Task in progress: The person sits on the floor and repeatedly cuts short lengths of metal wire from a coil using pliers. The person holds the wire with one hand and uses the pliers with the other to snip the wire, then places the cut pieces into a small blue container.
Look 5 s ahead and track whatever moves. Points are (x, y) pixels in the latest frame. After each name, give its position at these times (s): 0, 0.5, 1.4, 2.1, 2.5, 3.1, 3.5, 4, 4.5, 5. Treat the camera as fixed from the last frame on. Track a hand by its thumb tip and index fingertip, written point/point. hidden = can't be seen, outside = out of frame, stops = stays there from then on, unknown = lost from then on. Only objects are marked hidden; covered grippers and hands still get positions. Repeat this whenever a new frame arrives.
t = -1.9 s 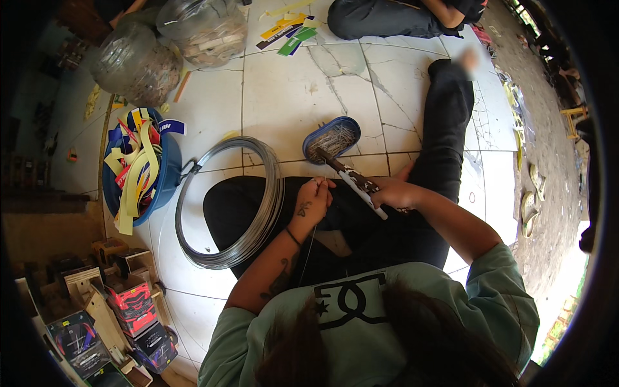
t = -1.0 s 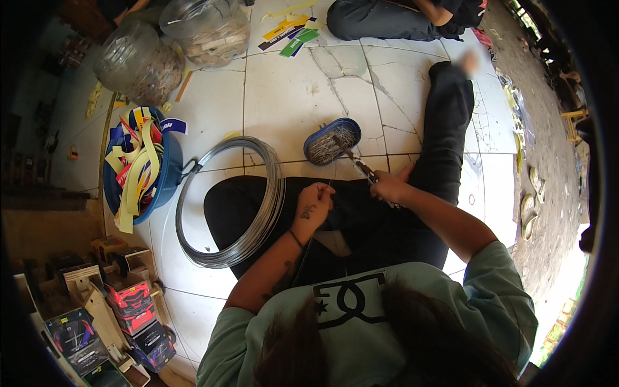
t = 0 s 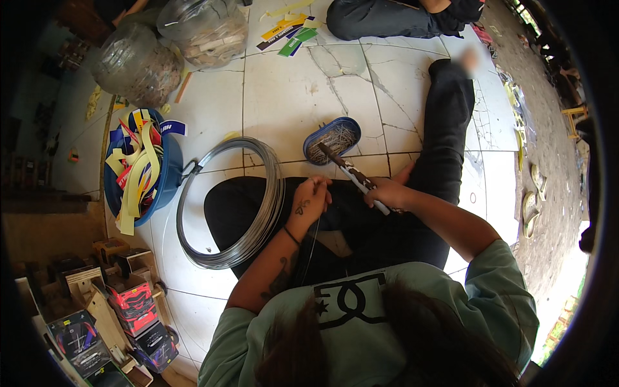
right hand: (367, 200)/(365, 196) (369, 191)/(370, 184) (370, 203)/(364, 201) (374, 195)/(366, 189) (376, 205)/(365, 194) (371, 206)/(363, 203) (366, 196)/(365, 196) (380, 203)/(371, 196) (368, 201)/(364, 199) (368, 194)/(366, 191)

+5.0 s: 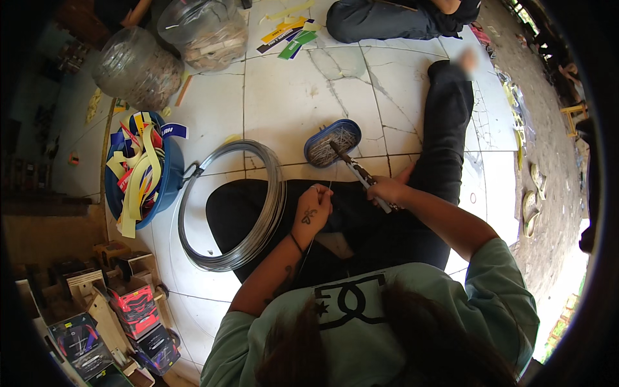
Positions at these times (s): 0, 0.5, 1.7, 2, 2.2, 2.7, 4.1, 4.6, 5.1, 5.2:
long pliers with worn white handles: (361, 174) (356, 178) (356, 182) (353, 187) (354, 184) (355, 185) (356, 182) (355, 178) (356, 176) (362, 174)
right hand: (369, 196)/(366, 193) (377, 204)/(370, 197) (377, 208)/(368, 199) (369, 215)/(361, 212) (371, 214)/(361, 210) (372, 214)/(360, 206) (378, 209)/(367, 200) (365, 204)/(363, 200) (363, 198)/(352, 194) (374, 195)/(357, 188)

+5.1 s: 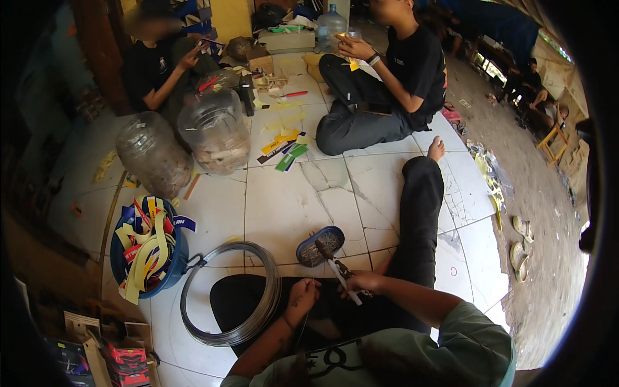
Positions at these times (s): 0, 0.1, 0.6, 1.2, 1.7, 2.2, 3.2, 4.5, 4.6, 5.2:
long pliers with worn white handles: (341, 272) (346, 269) (401, 259) (414, 276) (417, 278) (417, 279) (360, 280) (347, 281) (347, 284) (326, 283)
left hand: (313, 281)/(318, 285) (312, 280)/(318, 284) (312, 279)/(319, 284) (312, 278)/(319, 283) (313, 278)/(320, 282) (313, 277)/(319, 282) (363, 305)/(363, 307) (341, 301)/(344, 303) (341, 301)/(344, 303) (350, 306)/(352, 299)
right hand: (348, 289)/(339, 287) (357, 285)/(342, 281) (407, 280)/(412, 254) (421, 302)/(433, 282) (430, 307)/(441, 311) (436, 303)/(441, 310) (372, 275)/(383, 279) (343, 280)/(352, 274) (344, 281)/(352, 275) (375, 285)/(368, 277)

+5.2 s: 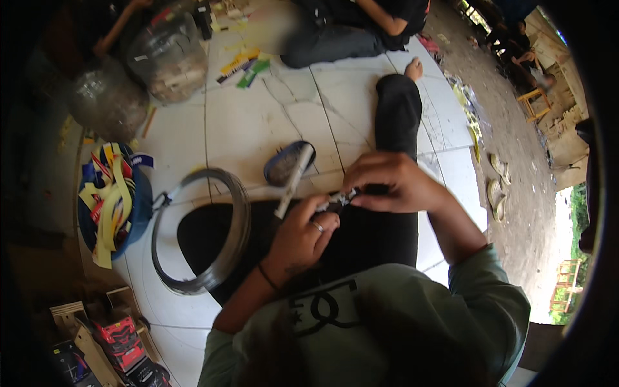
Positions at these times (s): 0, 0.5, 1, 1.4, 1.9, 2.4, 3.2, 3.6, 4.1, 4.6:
long pliers with worn white handles: (300, 201) (287, 224) (291, 230) (299, 235) (307, 237) (332, 239) (330, 245) (336, 254) (335, 247) (334, 240)
left hand: (331, 229)/(332, 220) (334, 233)/(331, 219) (334, 240)/(329, 222) (337, 248)/(336, 226) (337, 246)/(334, 226) (343, 253)/(340, 231) (346, 258)/(343, 236) (347, 261)/(343, 240) (351, 260)/(351, 250) (350, 259)/(351, 249)
right hand: (359, 201)/(352, 190) (377, 218)/(368, 202) (378, 226)/(369, 203) (378, 228)/(370, 219) (370, 234)/(366, 215) (365, 240)/(368, 217) (359, 240)/(369, 220) (365, 254)/(368, 232) (355, 237)/(345, 223) (326, 221)/(318, 220)

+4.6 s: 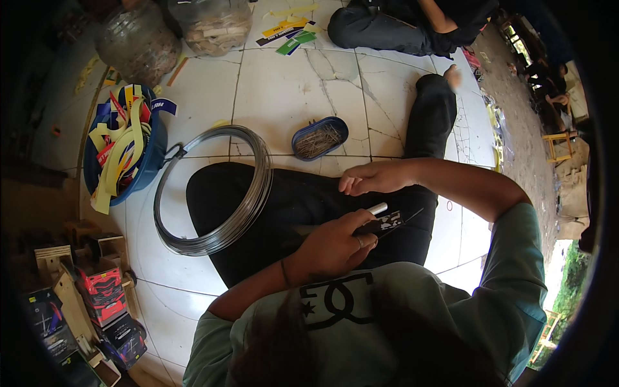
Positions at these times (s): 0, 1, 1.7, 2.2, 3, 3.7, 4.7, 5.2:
long pliers with worn white handles: (358, 225) (402, 174) (354, 180) (339, 181) (339, 187) (332, 190) (331, 185) (341, 199)
left hand: (371, 249)/(373, 238) (312, 188)/(323, 196) (350, 219)/(344, 197) (341, 223)/(326, 197) (311, 196)/(320, 189) (314, 194)/(319, 197) (316, 192)/(324, 191) (312, 181)/(322, 175)
right hand: (350, 204)/(341, 201) (431, 168)/(377, 178) (347, 184)/(337, 167) (323, 201)/(331, 173) (343, 207)/(330, 188) (333, 209)/(324, 199) (331, 201)/(326, 192) (336, 224)/(330, 211)

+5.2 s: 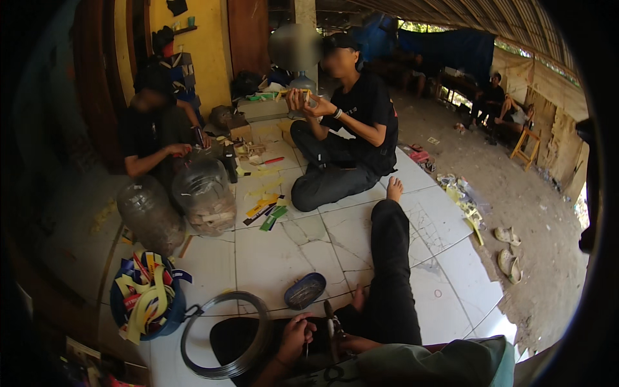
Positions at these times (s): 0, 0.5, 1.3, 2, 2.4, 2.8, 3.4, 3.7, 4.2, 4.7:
long pliers with worn white handles: (334, 329) (330, 305) (331, 300) (327, 311) (329, 300) (324, 300) (331, 300) (335, 294) (331, 299) (329, 303)
strand of metal wire: (307, 332) (302, 336) (304, 326) hidden hidden hidden (303, 329) (304, 313) (309, 322) (309, 323)
right hand: (334, 347)/(328, 340) (336, 334)/(325, 321) (336, 323)/(326, 312) (330, 328)/(322, 320) (332, 321)/(324, 312) (329, 322)/(321, 313) (342, 321)/(336, 315) (355, 317)/(343, 310) (358, 321)/(345, 315) (355, 321)/(344, 316)

